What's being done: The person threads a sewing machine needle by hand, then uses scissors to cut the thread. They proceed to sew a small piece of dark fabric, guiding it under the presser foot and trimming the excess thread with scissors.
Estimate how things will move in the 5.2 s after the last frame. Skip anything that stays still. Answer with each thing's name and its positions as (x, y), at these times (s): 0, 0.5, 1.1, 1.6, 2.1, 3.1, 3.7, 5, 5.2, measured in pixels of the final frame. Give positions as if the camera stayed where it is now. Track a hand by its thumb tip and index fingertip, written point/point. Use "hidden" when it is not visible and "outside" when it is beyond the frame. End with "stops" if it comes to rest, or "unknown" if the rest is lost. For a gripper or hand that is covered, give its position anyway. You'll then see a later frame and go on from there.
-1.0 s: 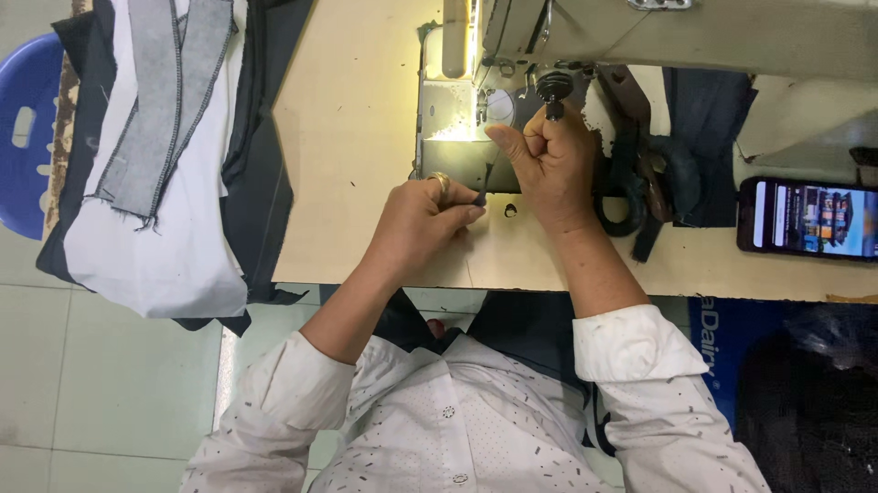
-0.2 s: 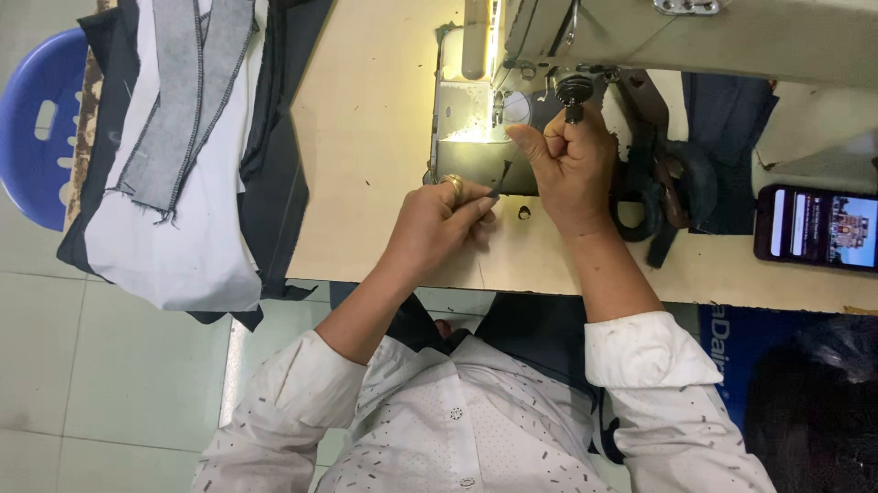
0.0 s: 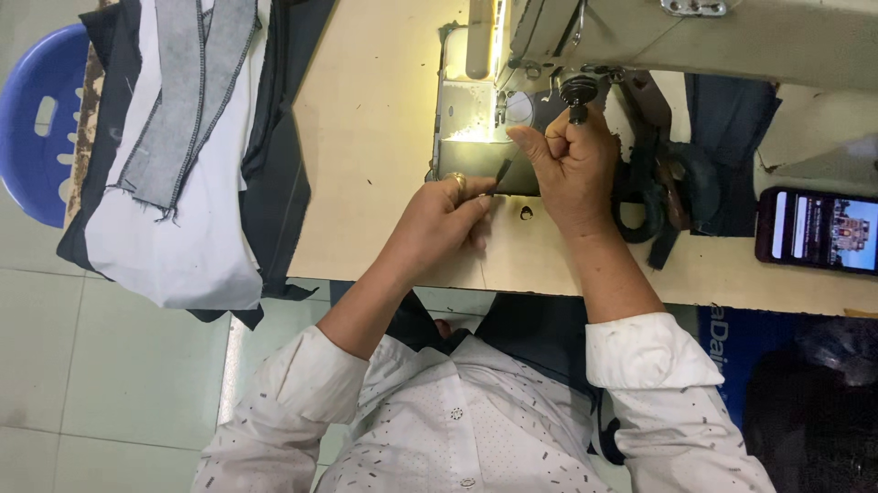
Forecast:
small dark fabric strip: (498, 178) (498, 178) (492, 180) (491, 186) (486, 188) (497, 176) (495, 172) (480, 168) (483, 166)
left hand: (486, 201)/(500, 191) (492, 192)/(497, 195) (478, 200)/(482, 204) (478, 204)/(487, 196) (481, 211)/(481, 202) (498, 192)/(499, 195) (490, 179)/(497, 185) (473, 171)/(482, 171) (476, 170)/(482, 169)
right hand: (517, 124)/(559, 159) (516, 124)/(560, 159) (526, 113)/(562, 153) (518, 122)/(560, 158) (520, 122)/(561, 161) (527, 116)/(564, 155) (526, 116)/(566, 155) (482, 161)/(481, 155) (483, 166)/(481, 159)

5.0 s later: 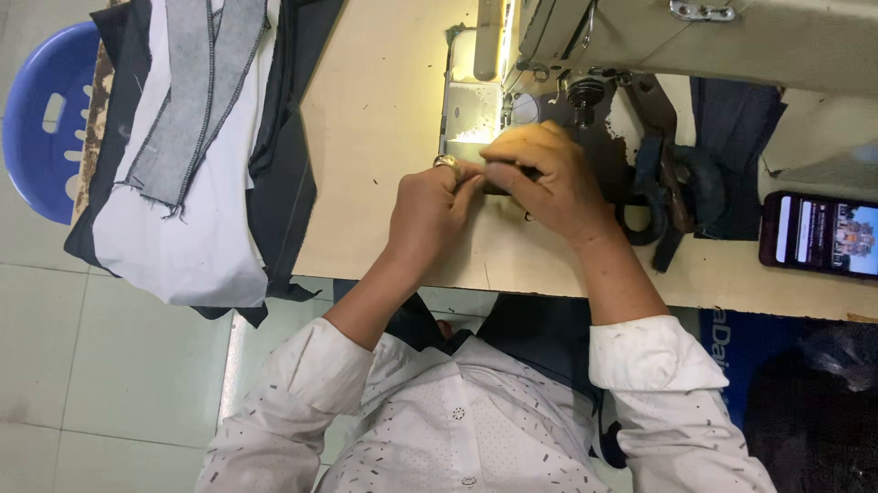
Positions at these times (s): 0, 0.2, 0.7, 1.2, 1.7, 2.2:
left hand: (478, 172)/(486, 173) (481, 171)/(487, 171) (470, 175)/(468, 188) (467, 182)/(470, 188) (471, 181)/(472, 173) (488, 180)/(496, 175)
right hand: (487, 163)/(485, 157) (488, 167)/(486, 160) (500, 155)/(501, 157) (501, 159)/(500, 162) stops

